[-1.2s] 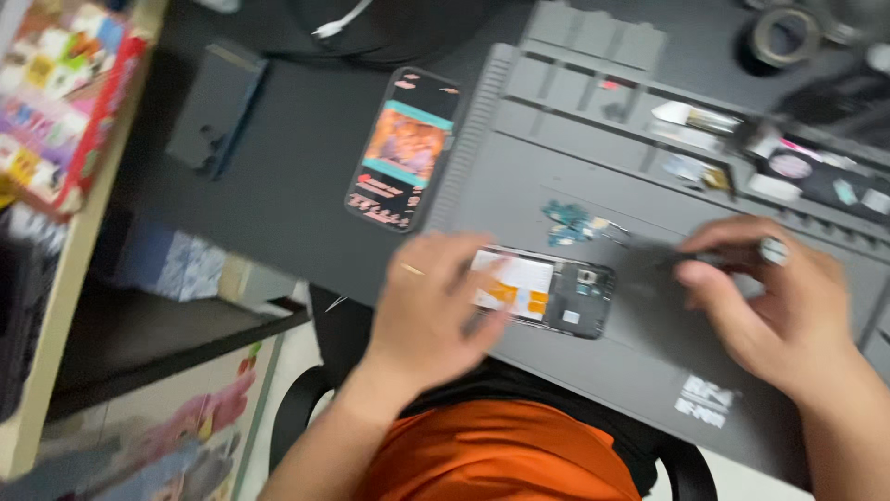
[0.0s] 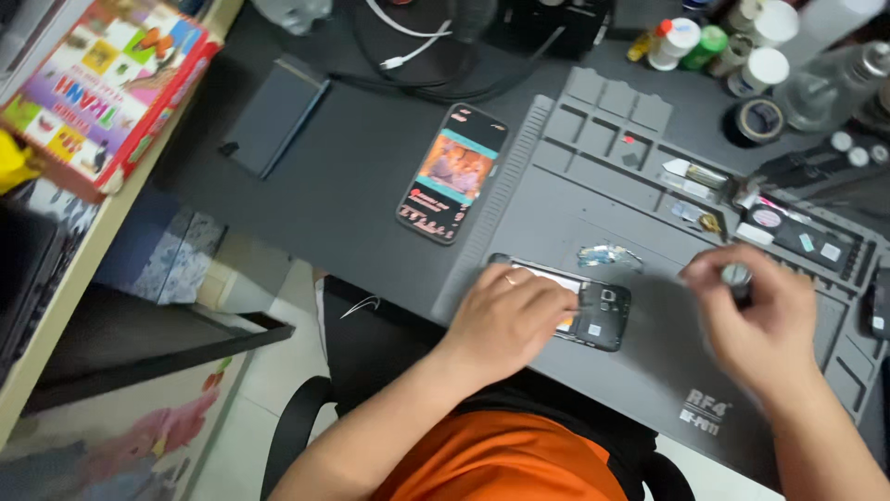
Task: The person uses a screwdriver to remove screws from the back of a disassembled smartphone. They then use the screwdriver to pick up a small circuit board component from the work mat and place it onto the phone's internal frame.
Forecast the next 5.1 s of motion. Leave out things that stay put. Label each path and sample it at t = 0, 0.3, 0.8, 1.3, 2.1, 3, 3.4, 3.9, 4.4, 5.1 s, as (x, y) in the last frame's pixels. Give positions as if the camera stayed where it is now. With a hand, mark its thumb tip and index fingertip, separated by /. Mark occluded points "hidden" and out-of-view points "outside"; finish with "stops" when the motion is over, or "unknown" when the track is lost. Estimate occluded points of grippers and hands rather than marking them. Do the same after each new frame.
dark precision screwdriver: (733, 280) (607, 301) (600, 312) (593, 318) (617, 319) (666, 326) (681, 322) (695, 363) (675, 348) (635, 356)
small teal circuit board: hidden hidden hidden hidden (559, 319) (575, 302) (570, 319) (575, 318) stops
left hand: (565, 308)/(567, 308) (558, 300)/(558, 306) (560, 311)/(567, 302) (569, 328)/(564, 305) (576, 324)/(552, 310) (574, 312)/(551, 308) (573, 328)/(544, 321) (578, 328)/(550, 319) stops
right hand: (699, 266)/(686, 277) (590, 309)/(586, 295) (576, 304)/(566, 284) (581, 313)/(567, 306) (593, 312)/(586, 294) (646, 286)/(620, 286) (659, 283)/(639, 274) (665, 318)/(637, 303) (654, 308)/(629, 302) (620, 326)/(597, 308)

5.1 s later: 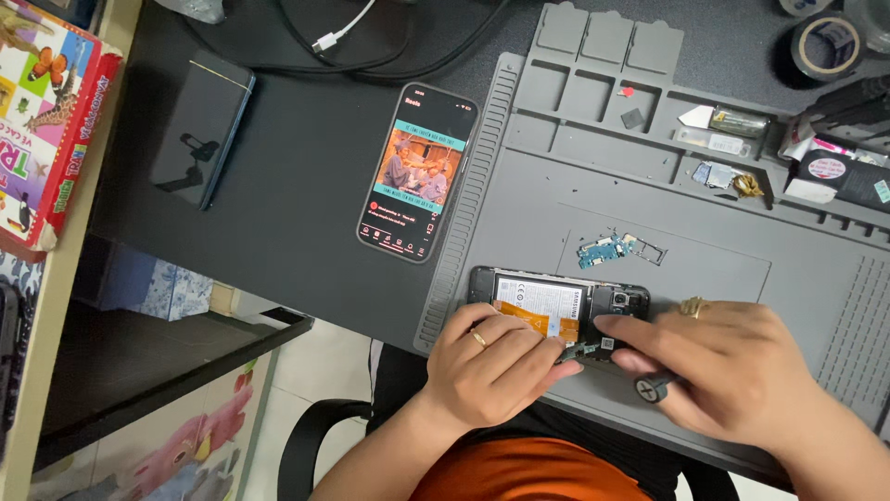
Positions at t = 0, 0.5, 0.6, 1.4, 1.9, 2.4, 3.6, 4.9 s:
dark precision screwdriver: (656, 385) (644, 389) (642, 389) (639, 389) (638, 389) (641, 399) (799, 303) (753, 270)
small teal circuit board: (580, 351) (580, 351) (580, 351) (579, 350) (577, 352) (580, 358) (551, 223) (551, 223)
left hand: (578, 364)/(551, 346) (580, 363)/(552, 346) (579, 363)/(552, 348) (578, 364)/(552, 348) (581, 363)/(551, 347) (579, 371)/(560, 344) (583, 342)/(585, 325) (625, 400)/(622, 390)
right hand: (635, 346)/(604, 328) (618, 354)/(599, 336) (617, 356)/(601, 336) (615, 358)/(599, 337) (623, 351)/(600, 342) (639, 363)/(607, 363) (862, 283)/(714, 258) (719, 268)/(697, 265)

